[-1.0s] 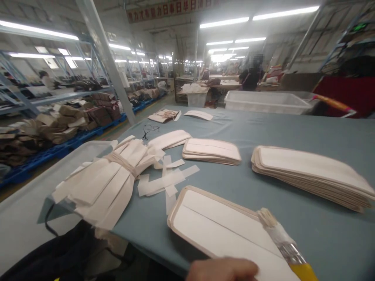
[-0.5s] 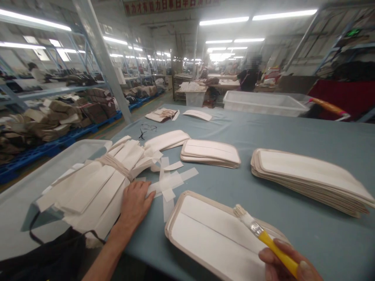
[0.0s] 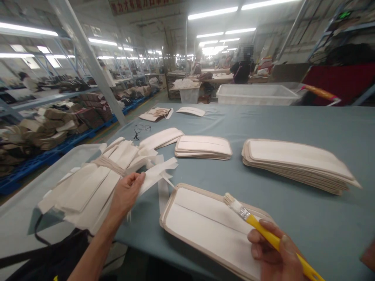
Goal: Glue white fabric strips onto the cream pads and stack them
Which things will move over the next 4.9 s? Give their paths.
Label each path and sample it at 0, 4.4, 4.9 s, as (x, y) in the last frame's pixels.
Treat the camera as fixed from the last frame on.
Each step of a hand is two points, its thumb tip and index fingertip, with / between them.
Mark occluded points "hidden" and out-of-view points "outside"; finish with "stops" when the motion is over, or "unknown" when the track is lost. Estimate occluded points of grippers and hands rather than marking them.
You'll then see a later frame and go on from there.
yellow-handled glue brush: (261, 229) (351, 265) outside
translucent white fabric strip: (154, 175) hidden (245, 224)
right hand: (276, 235)/(259, 226) outside/(349, 256) unknown

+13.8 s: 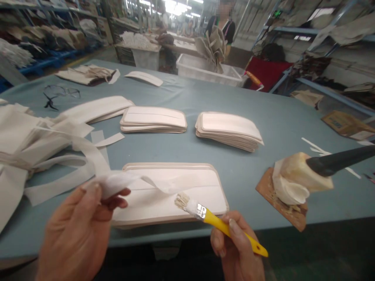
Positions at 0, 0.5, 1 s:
yellow-handled glue brush: (218, 223) (185, 199) (151, 190)
translucent white fabric strip: (126, 180) (85, 163) (31, 199)
left hand: (99, 187)/(98, 186) (36, 179)/(47, 174) (3, 210)/(36, 204)
right hand: (230, 215)/(221, 224) (189, 187)/(182, 199) (149, 178)/(151, 192)

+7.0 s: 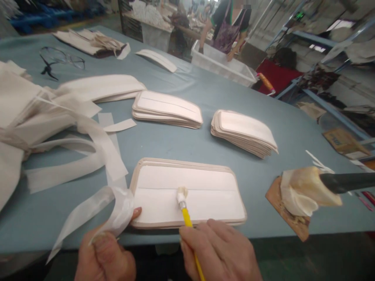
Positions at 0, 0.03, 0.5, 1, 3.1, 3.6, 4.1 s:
yellow-handled glue brush: (188, 222) (183, 224) (168, 221) (152, 225) (333, 231) (296, 238) (261, 235)
translucent white fabric strip: (107, 196) (107, 196) (102, 196) (97, 198) hidden hidden hidden
right hand: (199, 226)/(192, 237) (195, 228)/(188, 240) (163, 222)/(157, 233) (149, 222)/(146, 235) outside/(321, 225) (281, 215)/(256, 219) (232, 231)/(246, 231)

